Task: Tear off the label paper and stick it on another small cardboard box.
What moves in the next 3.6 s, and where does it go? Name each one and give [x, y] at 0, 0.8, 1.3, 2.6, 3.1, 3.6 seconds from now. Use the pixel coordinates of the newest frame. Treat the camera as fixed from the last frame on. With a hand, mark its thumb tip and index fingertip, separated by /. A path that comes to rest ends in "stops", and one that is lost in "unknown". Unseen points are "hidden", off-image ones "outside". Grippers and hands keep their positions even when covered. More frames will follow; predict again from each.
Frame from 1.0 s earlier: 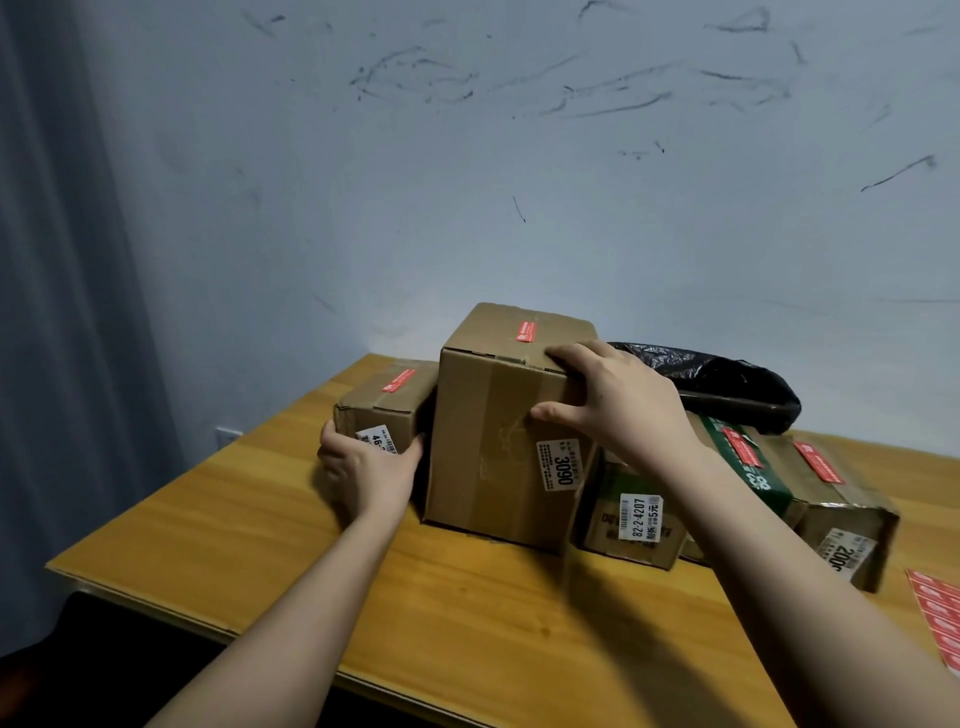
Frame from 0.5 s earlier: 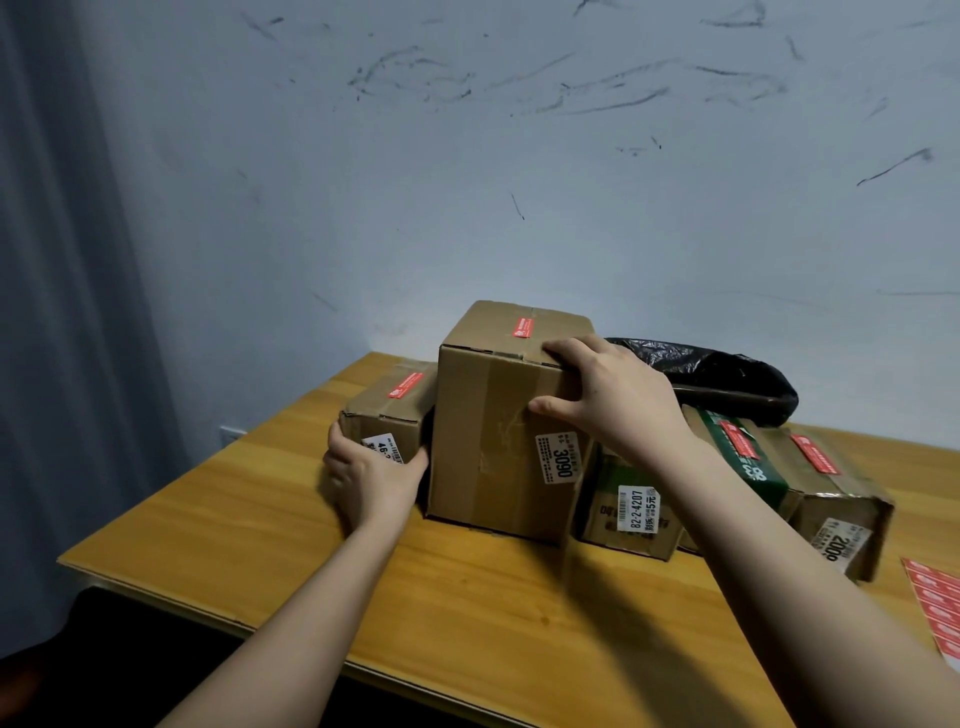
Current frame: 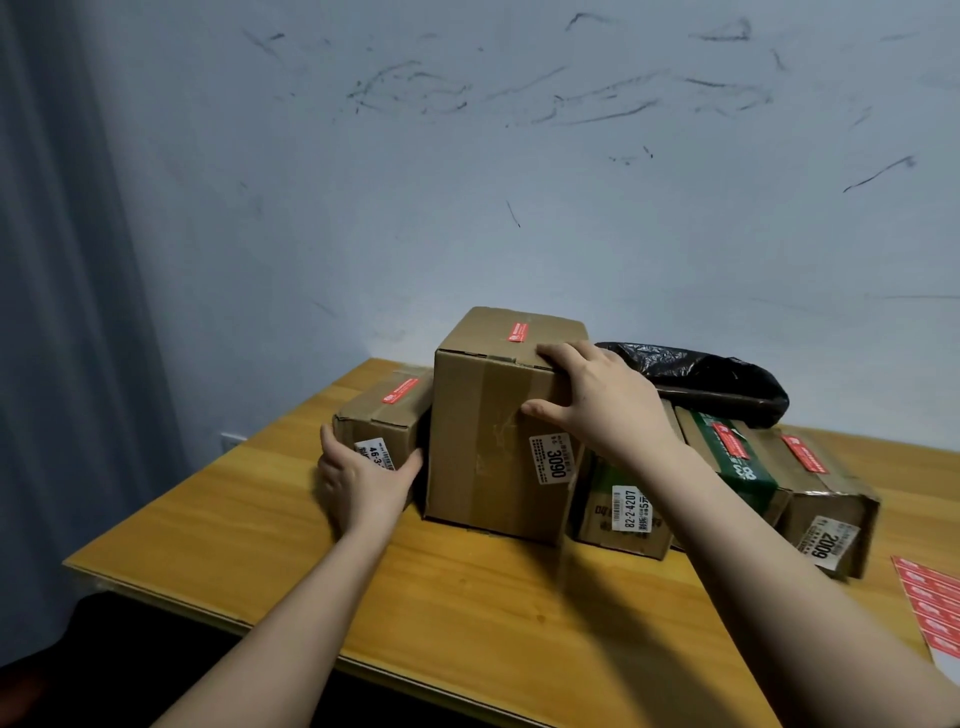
small brown cardboard box with white label and red sticker: [381, 425] [368, 442] stops
sheet of red sticker labels: [933, 608] [933, 608] [933, 608] [933, 608] outside outside
left hand: [419, 449]/[324, 424] [733, 535]/[720, 443] [715, 501]/[699, 434] [792, 578]/[778, 486] outside [951, 687]/[925, 618]
right hand: [518, 395]/[537, 337] [772, 469]/[791, 416] [764, 495]/[755, 455] [858, 483]/[863, 475] [950, 650]/[946, 631] [926, 589]/[920, 565]

